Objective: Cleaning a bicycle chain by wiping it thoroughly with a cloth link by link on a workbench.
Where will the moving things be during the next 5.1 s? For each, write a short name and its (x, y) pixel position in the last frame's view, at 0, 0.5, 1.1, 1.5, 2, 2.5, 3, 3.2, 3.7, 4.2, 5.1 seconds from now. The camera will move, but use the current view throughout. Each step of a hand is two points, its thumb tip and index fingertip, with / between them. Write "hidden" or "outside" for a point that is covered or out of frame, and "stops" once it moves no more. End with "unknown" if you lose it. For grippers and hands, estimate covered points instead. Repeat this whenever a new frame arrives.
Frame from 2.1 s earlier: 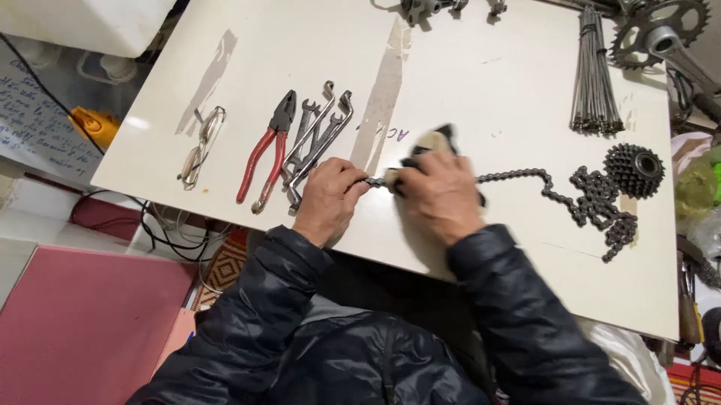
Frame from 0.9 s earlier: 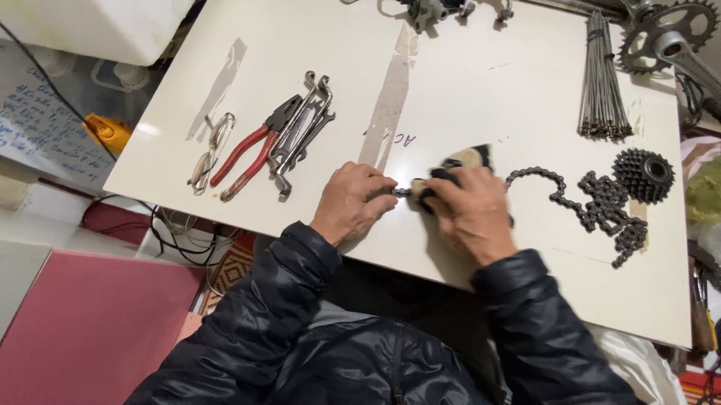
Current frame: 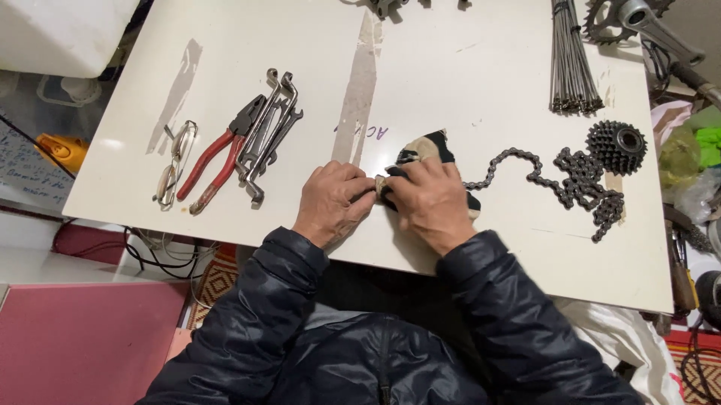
bicycle chain: (534, 169) (533, 170) (539, 175) (535, 169) (535, 169) (548, 182) (535, 170) (562, 166) (533, 169) (531, 173) (566, 175)
black and beige cloth: (424, 160) (459, 165) (474, 167) (436, 165) (424, 163) (487, 168) (456, 168) (501, 171) (453, 169) (453, 173) (496, 159)
left hand: (379, 190)/(375, 188) (382, 192)/(380, 189) (380, 192)/(380, 189) (383, 192)/(381, 189) (385, 195)/(381, 190) (383, 195)/(379, 191) (382, 194)/(377, 193) (381, 193)/(378, 191) (383, 195)/(380, 192) (376, 194)/(369, 187) (396, 189)/(388, 189)
right hand: (390, 191)/(388, 184) (442, 189)/(440, 178) (462, 182)/(456, 178) (418, 194)/(414, 189) (396, 190)/(394, 179) (473, 195)/(470, 188) (429, 213)/(432, 190) (490, 196)/(486, 185) (423, 192)/(423, 181) (424, 194)/(421, 184) (479, 180)/(477, 166)

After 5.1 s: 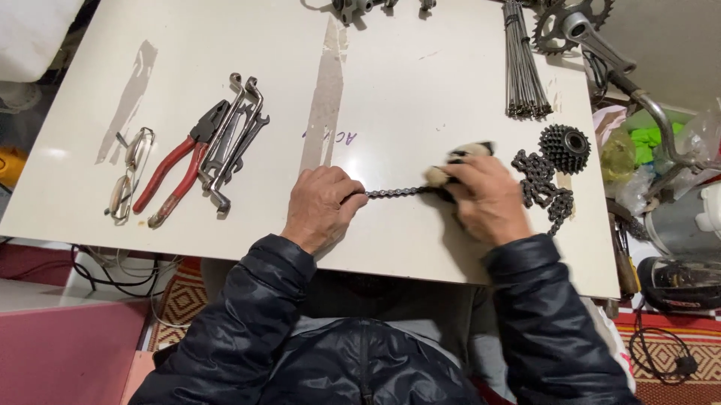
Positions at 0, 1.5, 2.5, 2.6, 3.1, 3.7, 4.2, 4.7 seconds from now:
bicycle chain: (525, 178) (526, 170) (536, 175) (517, 192) (533, 181) (526, 198) (528, 196) (533, 198)
black and beige cloth: (462, 164) (476, 171) (472, 178) (439, 174) (476, 173) (448, 167) (454, 165) (474, 160)
left hand: (368, 196)/(360, 196) (366, 195)/(360, 193) (359, 192)/(353, 191) (360, 192)/(353, 191) (362, 191)/(354, 190) (372, 205)/(369, 201) (397, 184)/(384, 168) (387, 178)/(379, 180)
right hand: (447, 184)/(445, 171) (468, 196)/(460, 187) (470, 187)/(467, 177) (424, 181)/(425, 169) (463, 193)/(460, 183) (429, 179)/(438, 176) (449, 171)/(450, 161) (457, 184)/(445, 183)

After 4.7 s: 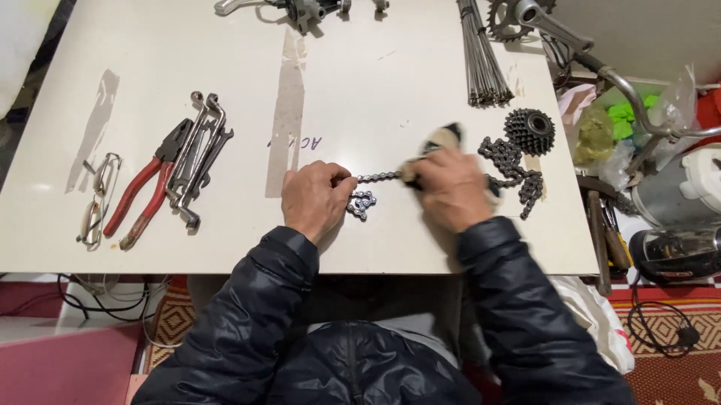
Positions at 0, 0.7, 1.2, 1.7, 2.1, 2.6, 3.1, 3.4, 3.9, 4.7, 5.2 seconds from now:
bicycle chain: (496, 182) (479, 178) (474, 180) (418, 179) (468, 183) (414, 179) (474, 185) (410, 182) (410, 183) (457, 179) (371, 178)
black and beige cloth: (435, 151) (416, 153) (406, 153) (464, 162) (391, 151) (459, 159) (403, 153) (457, 165) (458, 165) (396, 149) (417, 155)
left hand: (353, 178)/(348, 181) (351, 177)/(347, 179) (352, 177)/(348, 179) (352, 178)/(347, 180) (349, 177)/(347, 180) (351, 178)/(345, 182) (351, 179)/(345, 183) (350, 182)/(345, 183) (397, 189)/(392, 179) (345, 176)/(343, 176) (347, 175)/(346, 174)
right hand: (422, 176)/(410, 177) (395, 178)/(386, 173) (388, 172)/(381, 162) (451, 185)/(445, 176) (378, 175)/(363, 157) (451, 184)/(439, 174) (389, 181)/(379, 178) (447, 190)/(438, 181) (445, 189)/(436, 175) (369, 176)/(358, 169) (398, 169)/(392, 152)

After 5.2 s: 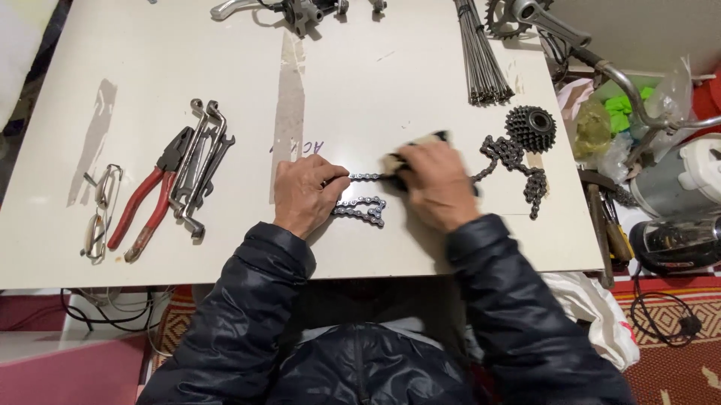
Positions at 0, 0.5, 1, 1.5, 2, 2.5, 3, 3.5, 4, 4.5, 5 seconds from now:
bicycle chain: (374, 180) (405, 179) (446, 179) (406, 179) (370, 182) (409, 178) (380, 203) (357, 195) (391, 175) (354, 194) (384, 177)
black and beige cloth: (419, 155) (454, 163) (397, 154) (460, 168) (416, 153) (463, 173) (421, 168) (387, 174) (439, 174) (389, 174) (422, 157)
left hand: (350, 178)/(348, 177) (347, 178)/(347, 177) (349, 179)/(347, 178) (347, 178)/(346, 177) (348, 179)/(345, 179) (338, 173)/(342, 160) (387, 185)/(383, 172) (344, 181)/(343, 173) stops
right hand: (400, 170)/(394, 153) (440, 184)/(430, 174) (368, 182)/(361, 171) (454, 179)/(448, 169) (395, 178)/(386, 176) (460, 177)/(465, 159) (421, 187)/(425, 166) (367, 185)/(369, 158) (438, 182)/(436, 156) (388, 179)/(367, 166) (419, 169)/(419, 146)

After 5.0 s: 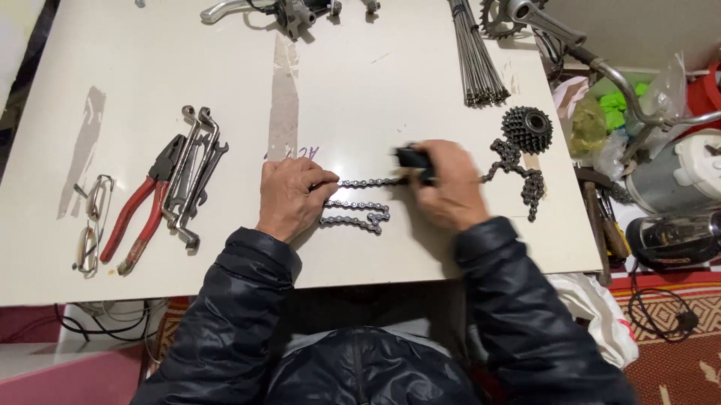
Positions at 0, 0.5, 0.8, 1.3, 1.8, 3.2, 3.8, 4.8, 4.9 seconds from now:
bicycle chain: (381, 182) (385, 185) (387, 184) (372, 186) (356, 202) (385, 180) (387, 193) (398, 196) (405, 193)
black and beige cloth: (419, 162) (430, 183) (430, 167) (422, 173) (377, 164) (448, 168) (439, 198) (418, 123) (436, 121)
left hand: (336, 184)/(336, 182) (337, 184)/(336, 181) (338, 185)/(337, 182) (337, 183)/(338, 181) (337, 184)/(337, 182) (335, 181)/(333, 178) (355, 233)/(341, 193) (347, 224)/(341, 206) (343, 216)/(337, 198)
right hand: (416, 174)/(415, 151) (434, 189)/(417, 181) (424, 173)/(421, 156) (397, 195)/(392, 182) (360, 172)/(366, 154) (438, 172)/(451, 146) (432, 201)/(444, 180) (425, 131)/(422, 108) (444, 123)/(445, 96)

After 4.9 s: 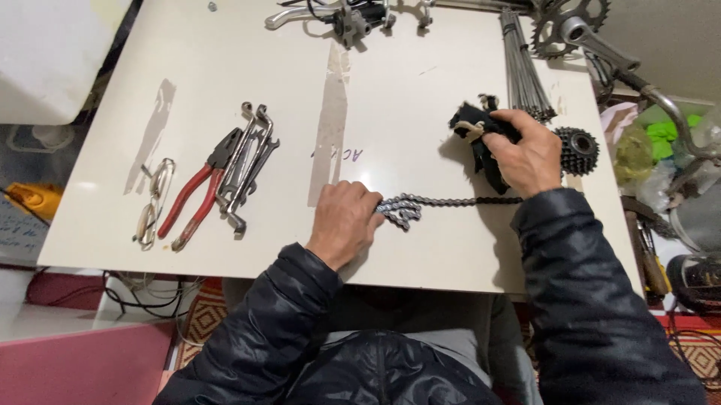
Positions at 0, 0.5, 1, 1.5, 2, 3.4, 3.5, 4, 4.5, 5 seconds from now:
bicycle chain: (445, 202) (497, 201) (418, 198) (422, 191) (497, 192) (439, 200) (442, 199) (520, 204) (434, 198) (439, 199)
black and beige cloth: (482, 135) (412, 190) (465, 187) (472, 189) (435, 189) (496, 197) (511, 195) (443, 187) (489, 186) (502, 197)
left hand: (381, 219)/(377, 202) (375, 219)/(370, 205) (374, 214)/(367, 199) (360, 203)/(349, 188) (402, 189)/(414, 180) (386, 198)/(379, 193) stops
right hand: (491, 138)/(494, 112) (415, 211)/(405, 193) (473, 208)/(460, 188) (486, 209)/(471, 189) (429, 215)/(410, 196) (502, 215)/(490, 200) (519, 213)/(509, 196) (432, 213)/(424, 194) (489, 204)/(477, 186) (491, 213)/(480, 198)

